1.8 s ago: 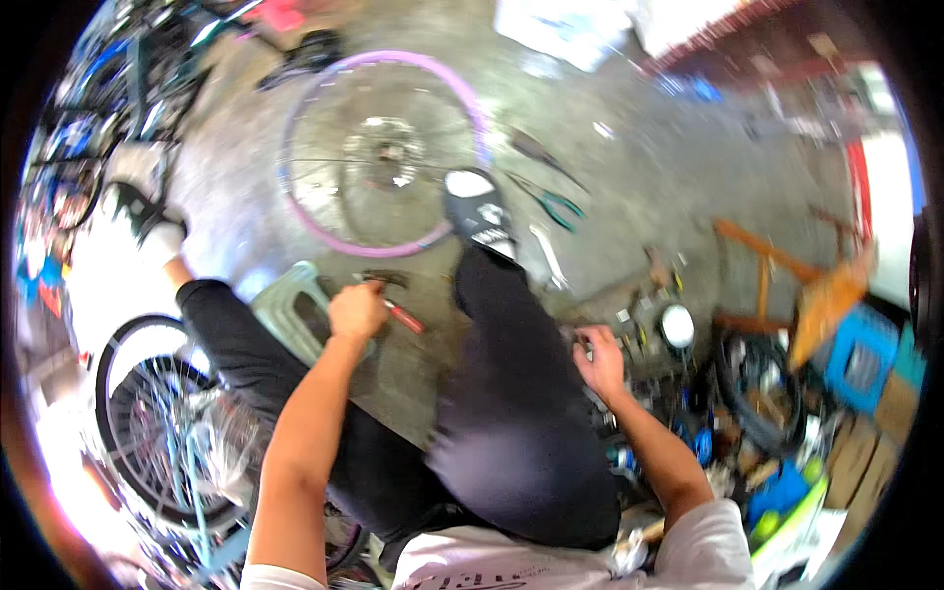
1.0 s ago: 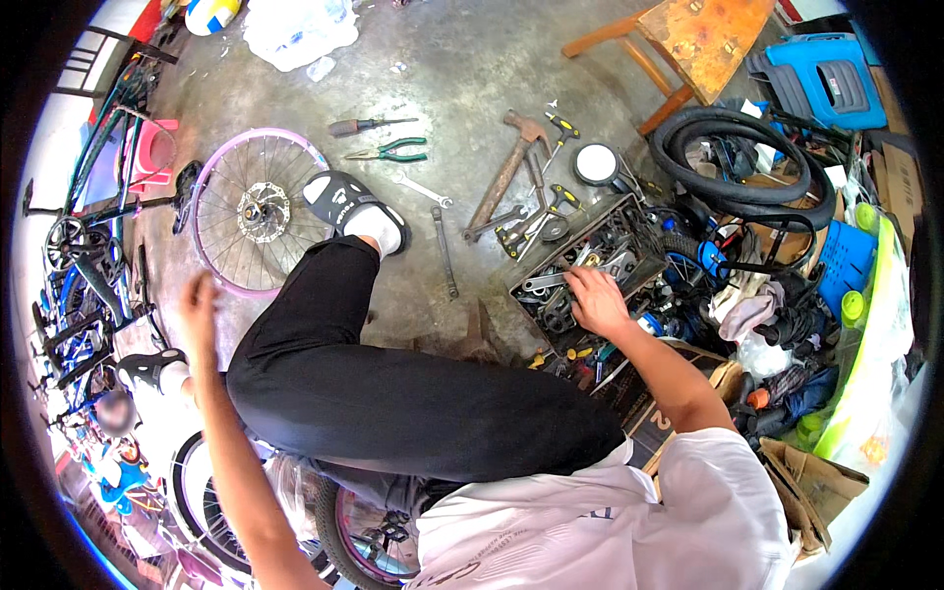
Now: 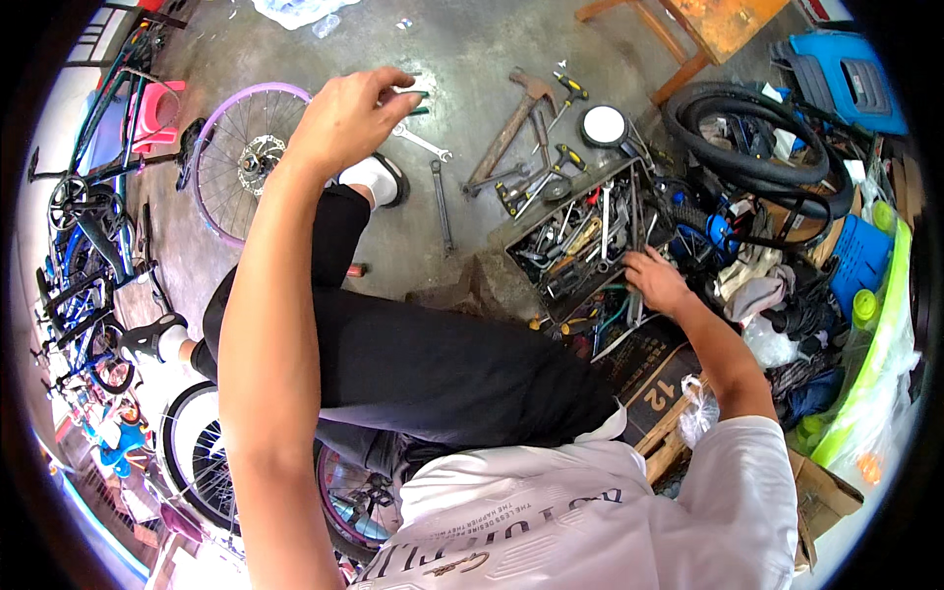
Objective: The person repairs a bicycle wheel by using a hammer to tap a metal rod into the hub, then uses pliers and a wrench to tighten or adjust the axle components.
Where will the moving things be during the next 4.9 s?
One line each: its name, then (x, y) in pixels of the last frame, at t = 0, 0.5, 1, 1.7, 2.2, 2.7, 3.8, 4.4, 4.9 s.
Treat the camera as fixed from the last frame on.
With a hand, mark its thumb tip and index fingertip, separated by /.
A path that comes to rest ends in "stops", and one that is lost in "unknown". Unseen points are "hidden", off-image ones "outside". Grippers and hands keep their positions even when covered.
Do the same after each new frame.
left hand: (410, 105)/(403, 87) (413, 131)/(405, 114) (425, 126)/(417, 108) (444, 142)/(433, 123) (459, 167)/(454, 128) (529, 166)/(545, 113) (487, 176)/(478, 145) (477, 173)/(467, 144) (485, 163)/(474, 133)
right hand: (637, 288)/(627, 274) (571, 263)/(570, 258) (563, 269)/(547, 241) (539, 273)/(530, 235) (555, 281)/(548, 251) (622, 279)/(608, 262) (561, 270)/(556, 249) (563, 260)/(561, 250) (543, 280)/(522, 254)

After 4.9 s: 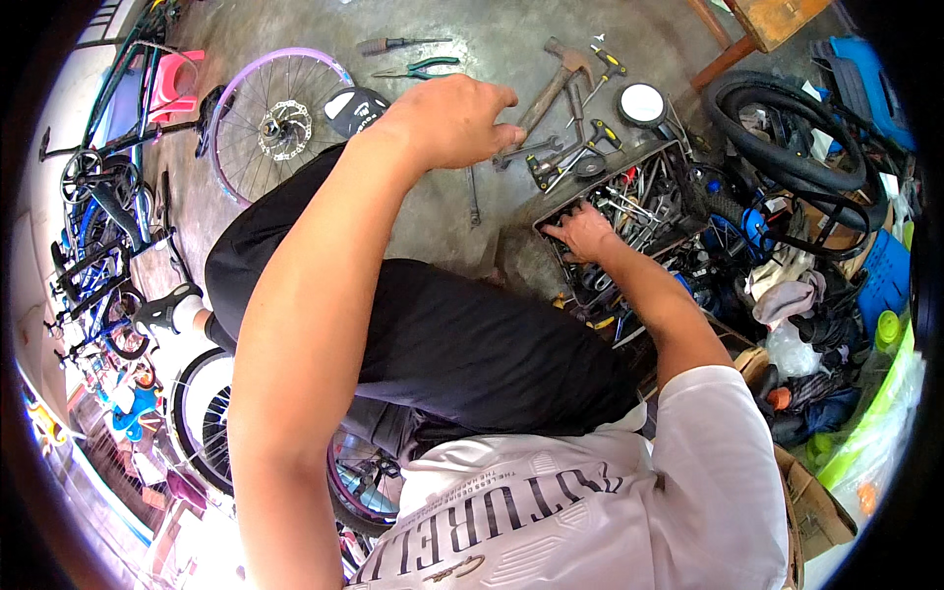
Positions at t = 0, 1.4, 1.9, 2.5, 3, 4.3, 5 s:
left hand: (516, 133)/(505, 101) (502, 131)/(493, 105) (509, 129)/(498, 100) (525, 122)/(510, 92) (527, 118)/(512, 88) (563, 109)/(558, 83) (567, 145)/(558, 117)
right hand: (570, 259)/(549, 231) (565, 251)/(562, 243) (594, 241)/(581, 234) (610, 257)/(601, 241) (579, 291)/(569, 269) (598, 206)/(620, 189) (554, 249)/(556, 233)

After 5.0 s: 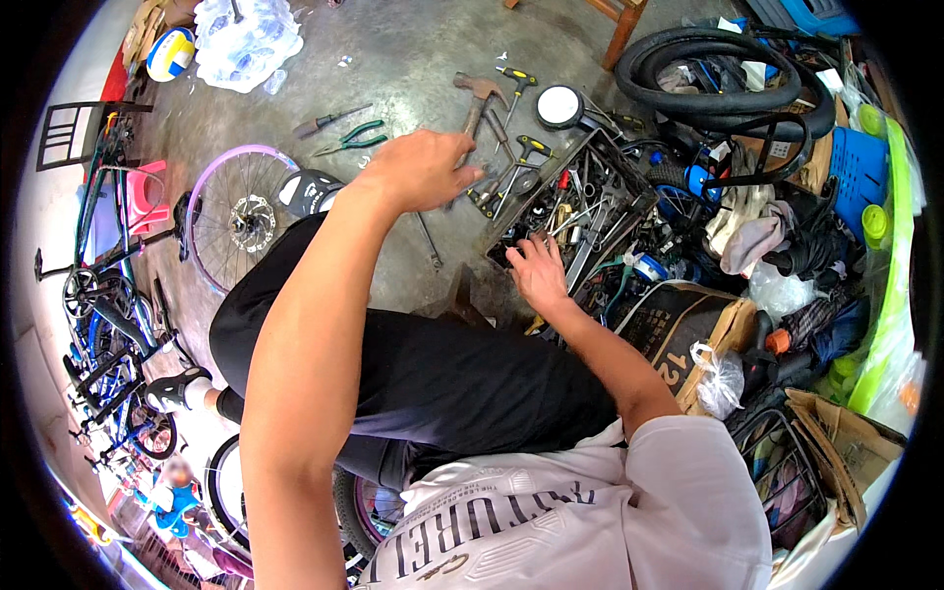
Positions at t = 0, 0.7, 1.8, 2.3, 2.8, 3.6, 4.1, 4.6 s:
left hand: (475, 174)/(464, 150) (466, 174)/(457, 151) (462, 171)/(453, 148) (463, 167)/(452, 143) (470, 171)/(459, 147) (470, 174)/(458, 151) (461, 177)/(446, 157) (476, 170)/(464, 147)
right hand: (515, 268)/(513, 253) (538, 219)/(544, 199) (540, 225)/(538, 206) (546, 252)/(549, 236) (529, 228)/(538, 210) (548, 204)/(552, 204) (556, 200)/(557, 199) (561, 207)/(557, 205)

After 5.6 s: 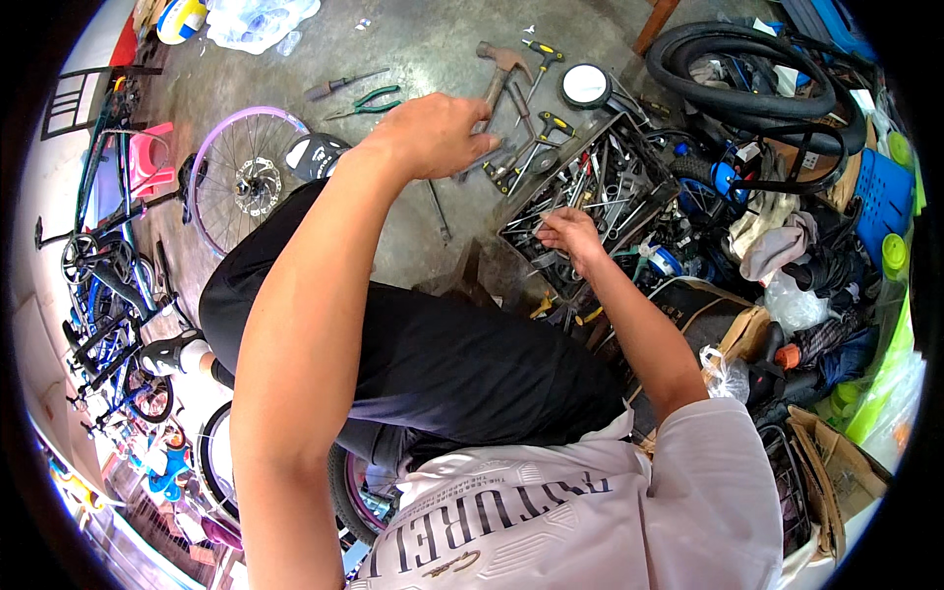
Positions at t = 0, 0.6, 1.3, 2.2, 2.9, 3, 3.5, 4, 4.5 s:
purple-rimmed bicycle wheel: (257, 186) (257, 186) (257, 186) (257, 186) (258, 186) (250, 182) (220, 153) stops
small claw hammer with dark head: hidden hidden hidden (345, 281) (345, 281) (345, 281) (345, 281) (351, 279) (373, 287)
thin metal rod: (538, 226) (544, 217) (544, 215) hidden (312, 127) (304, 126) (265, 103) (303, 153) (310, 155)
left hand: (490, 144)/(476, 118) (488, 141)/(476, 116) (492, 140)/(481, 115) (276, 290)/(280, 282) (317, 237)/(329, 233) (307, 235)/(320, 231) (257, 205)/(270, 204) (326, 274)/(316, 275) (360, 294)/(356, 306)
right hand: (545, 212)/(546, 218) (548, 205)/(547, 213) (546, 208)/(547, 207) (537, 128)/(545, 133) (314, 134)/(324, 132) (304, 134)/(313, 132) (270, 112)/(277, 109) (310, 149)/(305, 141) (321, 143)/(320, 138)

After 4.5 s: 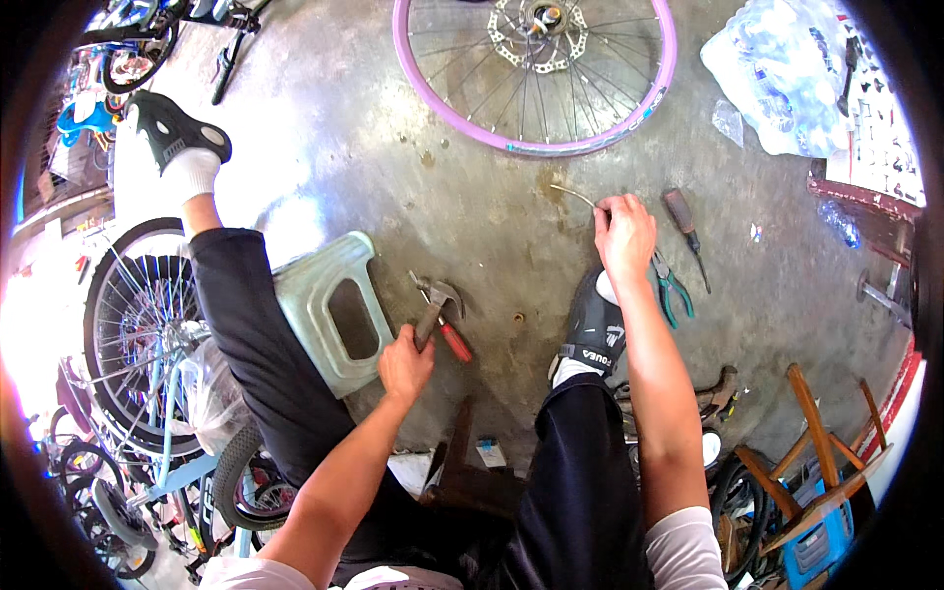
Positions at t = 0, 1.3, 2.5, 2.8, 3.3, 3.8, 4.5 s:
small claw hammer with dark head: (432, 313) (551, 212) (539, 164) (552, 199) (553, 196) (537, 169) (528, 201)
thin metal rod: (575, 195) (590, 186) stops
left hand: (430, 341)/(412, 341) (563, 236)/(539, 225) (562, 204)/(538, 196) (560, 217)/(536, 210) (563, 219)/(532, 212) (551, 200)/(524, 197) (544, 233)/(516, 240)

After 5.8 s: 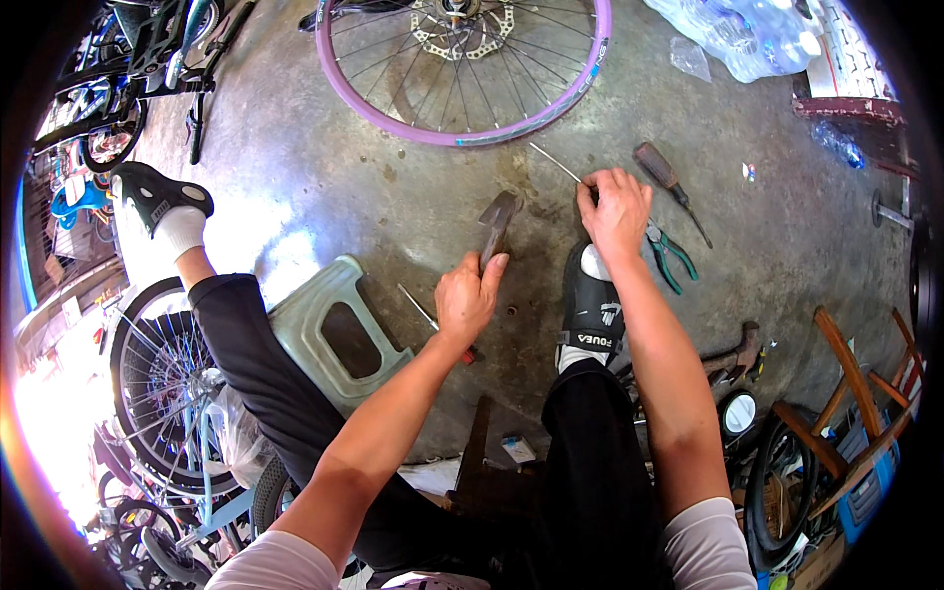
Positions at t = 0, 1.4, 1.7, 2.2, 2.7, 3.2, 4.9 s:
small claw hammer with dark head: (496, 230) (536, 193) (541, 184) (548, 201) (493, 254) (499, 229) (515, 184)
left hand: (500, 256)/(479, 267) (536, 217)/(504, 224) (544, 219)/(509, 219) (541, 229)/(509, 235) (497, 282)/(477, 296) (503, 257)/(478, 274) (516, 212)/(489, 228)

